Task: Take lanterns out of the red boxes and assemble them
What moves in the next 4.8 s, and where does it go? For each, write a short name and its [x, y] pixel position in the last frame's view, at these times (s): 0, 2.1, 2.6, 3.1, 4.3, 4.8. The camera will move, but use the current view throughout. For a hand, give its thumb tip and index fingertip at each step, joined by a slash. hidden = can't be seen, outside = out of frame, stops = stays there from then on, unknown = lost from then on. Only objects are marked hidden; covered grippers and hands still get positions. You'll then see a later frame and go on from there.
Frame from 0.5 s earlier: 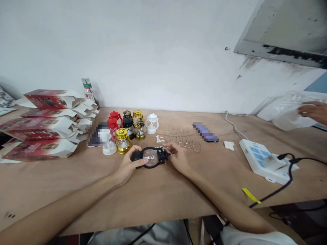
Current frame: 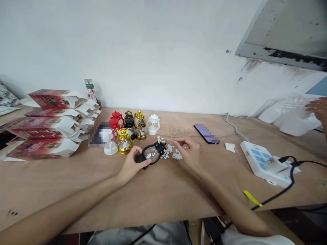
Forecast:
black mini lantern: [151, 154] [147, 139] stops
red cardboard lantern box: [55, 99] [55, 99] [48, 99] [54, 93] [156, 109] [152, 107]
left hand: [151, 160]/[141, 155] [133, 198]/[137, 170] [79, 99]/[79, 101] [78, 86]/[68, 76] [155, 123]/[161, 105] [152, 109]/[151, 97]
right hand: [175, 141]/[173, 143] [164, 109]/[164, 97] [168, 142]/[162, 131] [166, 139]/[159, 131] [167, 107]/[160, 99] [170, 108]/[166, 103]

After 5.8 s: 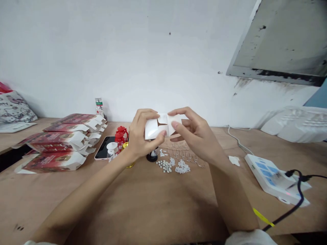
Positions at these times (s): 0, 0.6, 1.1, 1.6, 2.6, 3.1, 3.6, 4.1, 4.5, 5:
black mini lantern: [152, 155] [152, 155] [152, 155] [152, 155] [157, 155] [173, 136] [160, 143] [159, 144] [153, 145] [155, 147]
red cardboard lantern box: [156, 128] [152, 130] [157, 134] [137, 122] [148, 113] [157, 150] [152, 157] [152, 158] stops
left hand: [167, 131]/[162, 118] [166, 138]/[166, 126] [168, 151]/[161, 123] [142, 117]/[140, 97] [153, 128]/[141, 103] [166, 155]/[155, 133] [156, 169]/[138, 148] [155, 172]/[142, 150] [154, 171]/[140, 145] [154, 171]/[145, 146]
right hand: [172, 123]/[168, 115] [165, 129]/[169, 126] [159, 131]/[156, 119] [146, 146]/[139, 136] [160, 160]/[153, 147] [188, 145]/[179, 123] [160, 147]/[163, 135] [158, 150]/[157, 136] [159, 155]/[150, 139] [159, 152]/[149, 146]

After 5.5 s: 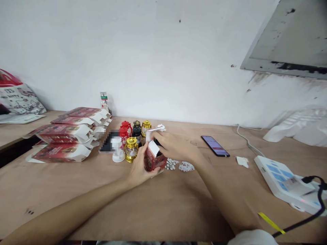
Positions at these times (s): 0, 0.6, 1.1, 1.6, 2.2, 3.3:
left hand: [158, 167]/[148, 141] [158, 168]/[147, 142] [159, 168]/[147, 141] [161, 167]/[147, 142] [159, 168]/[157, 147] [159, 168]/[149, 138]
right hand: [162, 145]/[153, 144] [155, 141]/[152, 140] [153, 140]/[146, 139] [156, 143]/[152, 144] [170, 129]/[158, 124] [153, 139]/[146, 135]

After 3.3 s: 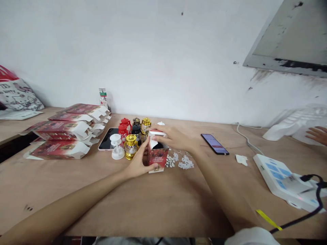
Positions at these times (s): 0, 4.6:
red cardboard lantern box: [158, 154] [132, 113]
gold mini lantern: [131, 146] [156, 144]
right hand: [152, 137]/[146, 132] [159, 154]/[167, 148]

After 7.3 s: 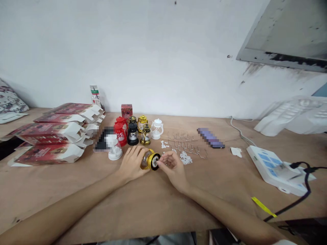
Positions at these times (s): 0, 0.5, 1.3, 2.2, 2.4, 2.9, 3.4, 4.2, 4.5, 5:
gold mini lantern: [151, 160] [153, 160] [146, 161] [149, 165] [147, 161] [144, 151] [145, 155] [151, 162] [151, 159] [150, 155]
left hand: [151, 165]/[150, 153] [148, 165]/[151, 152] [148, 164]/[151, 153] [145, 169]/[153, 157] [145, 165]/[150, 153] [142, 159]/[143, 143] [144, 160]/[146, 147] [150, 167]/[152, 152] [148, 164]/[150, 151] [147, 163]/[151, 146]
right hand: [158, 162]/[162, 160] [158, 161]/[164, 159] [160, 162]/[155, 161] [154, 180]/[150, 180] [155, 177]/[147, 173] [164, 160]/[160, 162] [164, 165]/[158, 170] [162, 169]/[158, 171] [165, 166]/[162, 166] [162, 164]/[159, 158]

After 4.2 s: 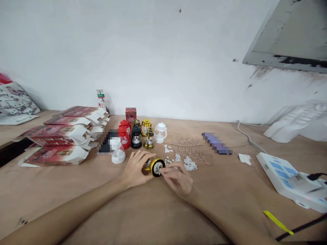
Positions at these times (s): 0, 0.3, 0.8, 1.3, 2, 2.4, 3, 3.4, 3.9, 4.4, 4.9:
gold mini lantern: [154, 166] [154, 163] [153, 159] [155, 159] [164, 148] [159, 157] [159, 167] [159, 167] [158, 164] [155, 159] [154, 161]
left hand: [152, 171]/[155, 156] [151, 168]/[153, 154] [149, 167]/[154, 149] [151, 162]/[158, 160] [161, 155]/[165, 154] [159, 165]/[163, 156] [157, 172]/[161, 158] [156, 170]/[161, 159] [155, 168]/[158, 154] [149, 166]/[153, 152] [149, 168]/[154, 155]
right hand: [165, 175]/[162, 176] [168, 171]/[165, 171] [165, 168]/[162, 163] [167, 158]/[164, 156] [170, 154]/[170, 150] [173, 153]/[175, 155] [169, 168]/[165, 168] [167, 169]/[162, 170] [162, 177]/[156, 166] [177, 154]/[175, 153] [183, 158]/[178, 158]

